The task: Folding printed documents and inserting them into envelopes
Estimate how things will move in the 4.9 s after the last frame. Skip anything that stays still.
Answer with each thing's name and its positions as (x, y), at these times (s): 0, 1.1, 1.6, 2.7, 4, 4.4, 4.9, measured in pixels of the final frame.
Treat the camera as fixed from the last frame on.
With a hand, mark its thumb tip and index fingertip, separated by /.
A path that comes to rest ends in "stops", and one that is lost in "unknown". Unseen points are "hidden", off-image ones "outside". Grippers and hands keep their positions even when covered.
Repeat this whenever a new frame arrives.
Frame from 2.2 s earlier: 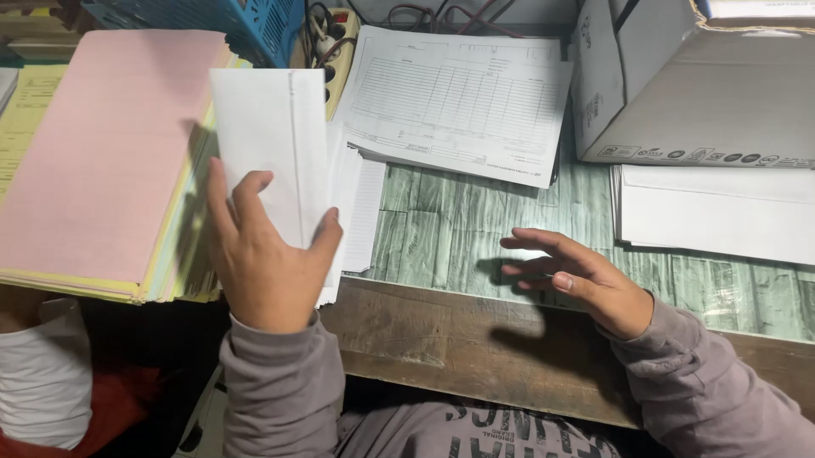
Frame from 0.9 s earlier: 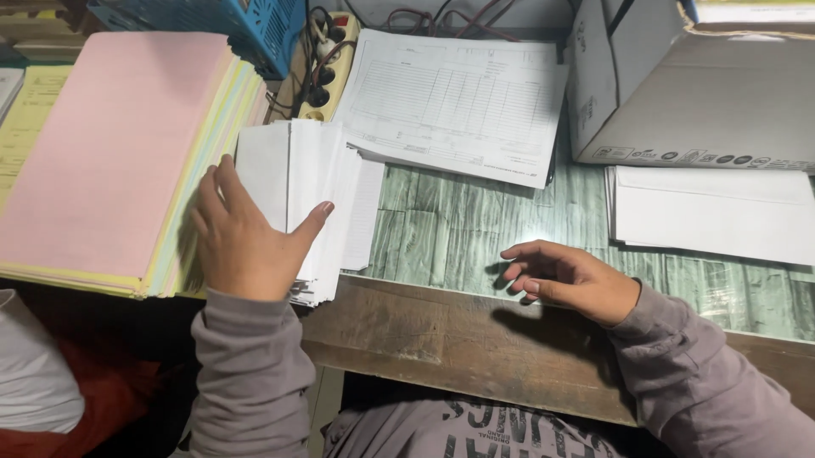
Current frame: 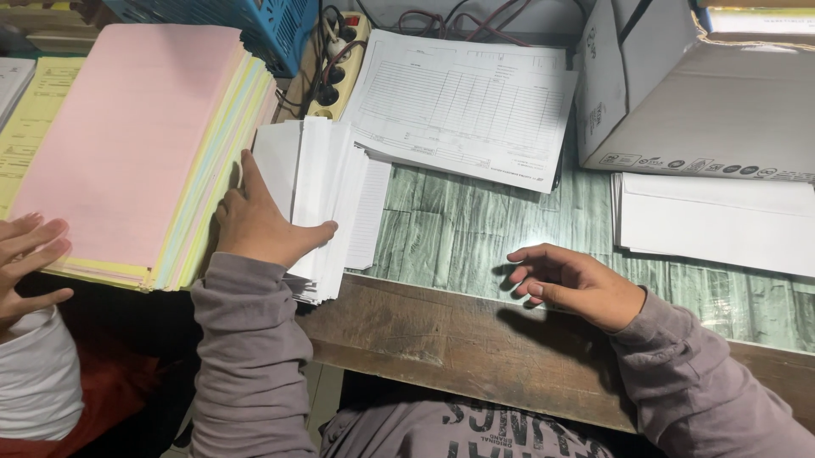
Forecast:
stack of white envelopes: (299, 204) (296, 201) (301, 208) (389, 236) (531, 241) stops
left hand: (329, 228)/(236, 156) (328, 234)/(239, 157) (342, 239)/(253, 168) (362, 321)/(361, 187) (492, 245)/(458, 183) (485, 248)/(474, 211) (501, 258)/(492, 199)
right hand: (527, 287)/(509, 258) (530, 284)/(508, 262) (525, 285)/(508, 258) (541, 285)/(522, 246) (582, 241)/(613, 200) (583, 241)/(602, 207) (562, 269)/(590, 199)

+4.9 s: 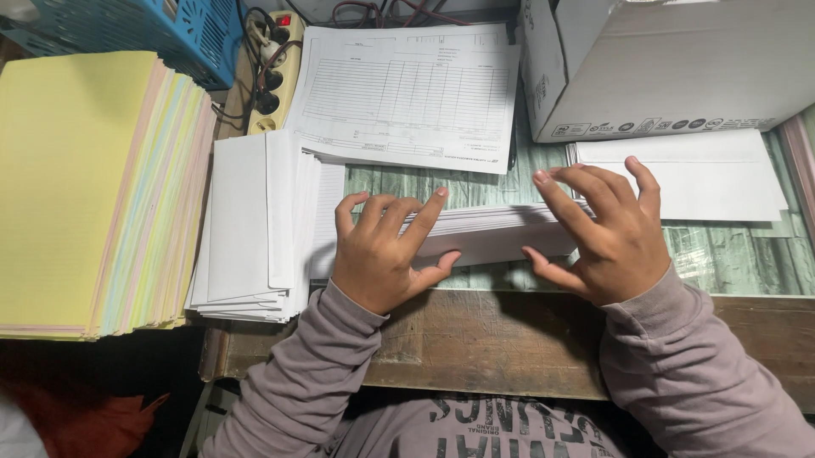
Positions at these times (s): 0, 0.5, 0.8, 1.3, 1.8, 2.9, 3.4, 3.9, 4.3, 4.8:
stack of white envelopes: (486, 233) (489, 231) (493, 212) (484, 204) (482, 230) (477, 251) (477, 251) (476, 248) (479, 247) (508, 189)
bunch of white envelopes: (250, 219) (250, 219) (250, 219) (250, 219) (250, 219) (240, 199) (239, 201) (202, 188) (295, 226) (437, 279)
left hand: (461, 249)/(441, 191) (411, 251)/(413, 200) (414, 220)/(406, 189) (434, 221)/(382, 176) (421, 235)/(388, 196) (275, 225)/(186, 175) (266, 224)/(183, 174) (225, 212)/(155, 161) (253, 279)/(344, 217) (415, 306)/(466, 276)
right hand: (523, 252)/(539, 177) (551, 226)/(570, 171) (562, 204)/(588, 168) (532, 216)/(584, 150) (538, 228)/(560, 189) (524, 241)/(532, 207) (523, 241)/(529, 206) (524, 241)/(529, 207) (528, 235)/(531, 204) (565, 200)/(571, 175)

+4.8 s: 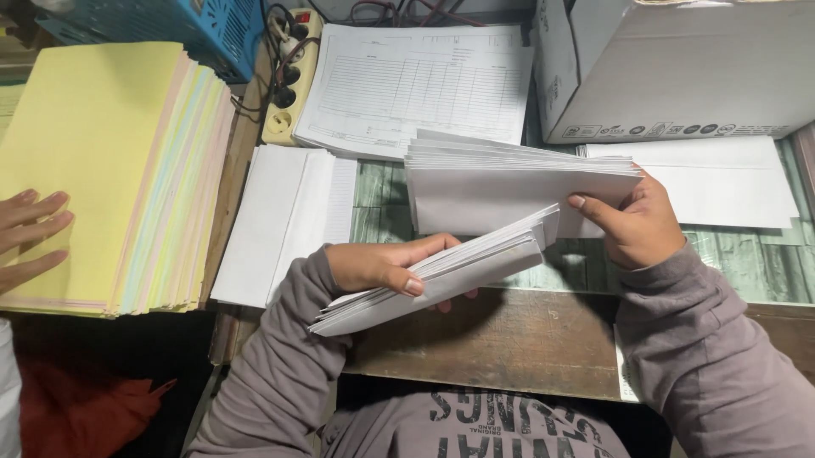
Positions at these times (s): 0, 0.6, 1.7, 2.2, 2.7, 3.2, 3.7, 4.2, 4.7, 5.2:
stack of white envelopes: (516, 186) (487, 221) (492, 203) (496, 207) (493, 223) (492, 230) (493, 220) (488, 202) (493, 204) (493, 206)
bunch of white envelopes: (443, 270) (449, 274) (465, 247) (489, 229) (490, 237) hidden hidden hidden hidden hidden
left hand: (421, 291)/(472, 268) (436, 279)/(472, 293) (400, 182)/(442, 223) (350, 215)/(399, 166) (336, 210)/(391, 164) (434, 264)/(412, 203) (428, 245)/(413, 202) (432, 235)/(391, 161) (349, 208)/(384, 153) (432, 225)/(400, 174)
right hand: (572, 198)/(579, 174) (566, 233)/(554, 208) (545, 244)/(565, 211) (569, 229)/(584, 199) (587, 222)/(571, 188) (551, 246)/(564, 201) (567, 248)/(563, 180) (561, 223)/(580, 175) (602, 200)/(585, 172) (564, 216)/(576, 179)

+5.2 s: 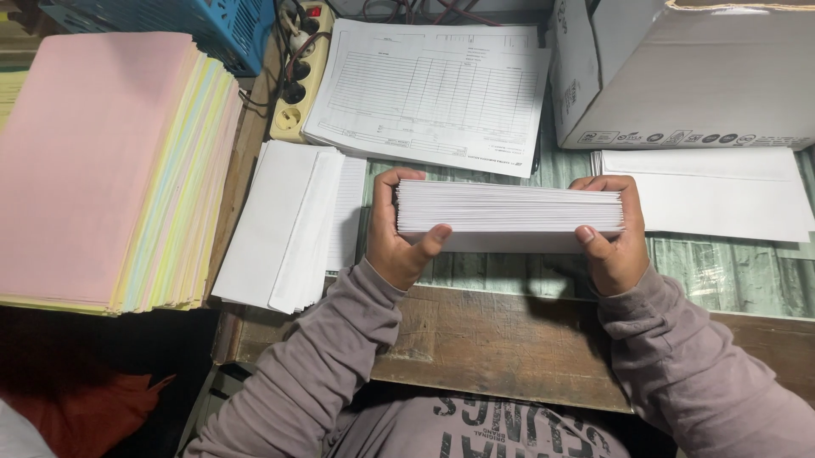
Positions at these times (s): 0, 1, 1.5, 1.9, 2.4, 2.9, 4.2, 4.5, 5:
stack of white envelopes: (509, 214) (512, 218) (511, 203) (509, 202) (513, 212) (513, 212) (505, 230) stops
bunch of white envelopes: (279, 225) (279, 225) (279, 225) (279, 225) (279, 225) (279, 225) (291, 213) (292, 213) (281, 207)
left hand: (448, 232)/(415, 178) (448, 248)/(419, 167) (467, 230)/(418, 160) (476, 225)/(422, 172) (455, 230)/(442, 201) (454, 228)/(442, 198) (329, 222)/(228, 166) (329, 221)/(228, 162) (316, 213)/(221, 162)
right hand: (582, 226)/(595, 188) (565, 253)/(595, 190) (558, 229)/(587, 182) (542, 224)/(579, 187) (561, 226)/(590, 191) (557, 228)/(579, 194) (550, 239)/(581, 228) (550, 238)/(573, 223) (549, 237)/(582, 223)

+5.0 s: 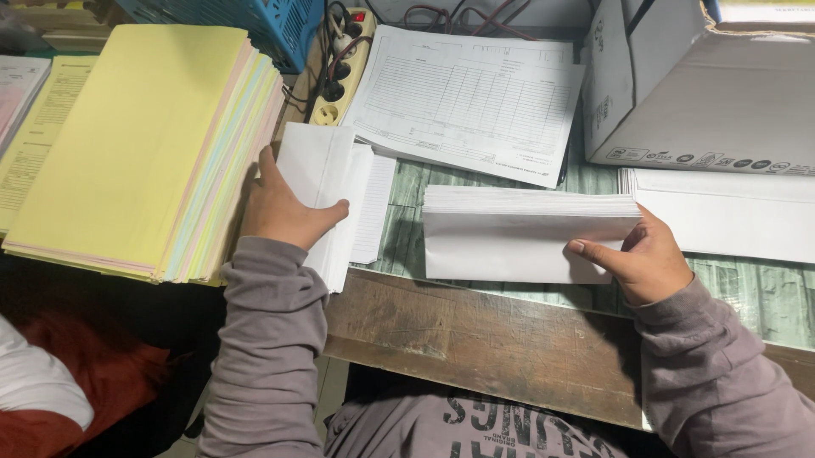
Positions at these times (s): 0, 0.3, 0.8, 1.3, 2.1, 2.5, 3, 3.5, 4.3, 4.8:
stack of white envelopes: (527, 234) (527, 235) (527, 233) (524, 224) (526, 235) (526, 234) (541, 216) (578, 186) (532, 219) (534, 233)
bunch of white envelopes: (315, 195) (287, 174) (364, 215) (497, 296) (512, 307) (498, 301) (514, 259) (520, 260) (515, 252) (533, 253)
left hand: (346, 204)/(263, 149) (321, 180)/(245, 134) (330, 227)/(419, 195) (499, 323)/(514, 294) (477, 332)/(502, 314) (472, 326)/(486, 300) (476, 261)/(502, 260) (497, 262)/(533, 249) (459, 258)/(403, 163) (469, 253)/(444, 176)
right hand: (570, 246)/(604, 234) (569, 244)/(606, 237) (568, 243)/(591, 224) (567, 244)/(584, 208) (573, 249)/(583, 218) (575, 250)/(587, 219) (584, 241)/(609, 215) (620, 227)/(663, 197) (620, 250)/(607, 208) (615, 272)/(609, 199)

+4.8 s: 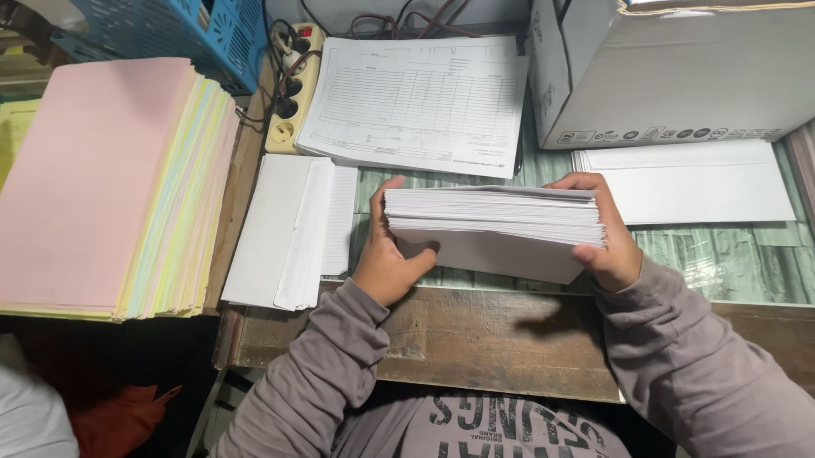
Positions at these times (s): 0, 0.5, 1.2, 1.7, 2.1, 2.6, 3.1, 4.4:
stack of white envelopes: (494, 226) (489, 217) (488, 222) (489, 220) (484, 216) (489, 223) (491, 230) (472, 202)
left hand: (434, 254)/(400, 181) (422, 240)/(392, 191) (430, 246)/(403, 211) (432, 238)/(401, 204) (433, 255)/(384, 205) (434, 269)/(415, 218) (522, 293)/(459, 164) (438, 229)/(445, 183)
right hand: (573, 255)/(563, 185) (553, 240)/(567, 190) (550, 248)/(564, 200) (540, 246)/(555, 198) (543, 244)/(548, 198) (539, 252)/(551, 197) (541, 255)/(544, 206) (571, 237)/(556, 218)

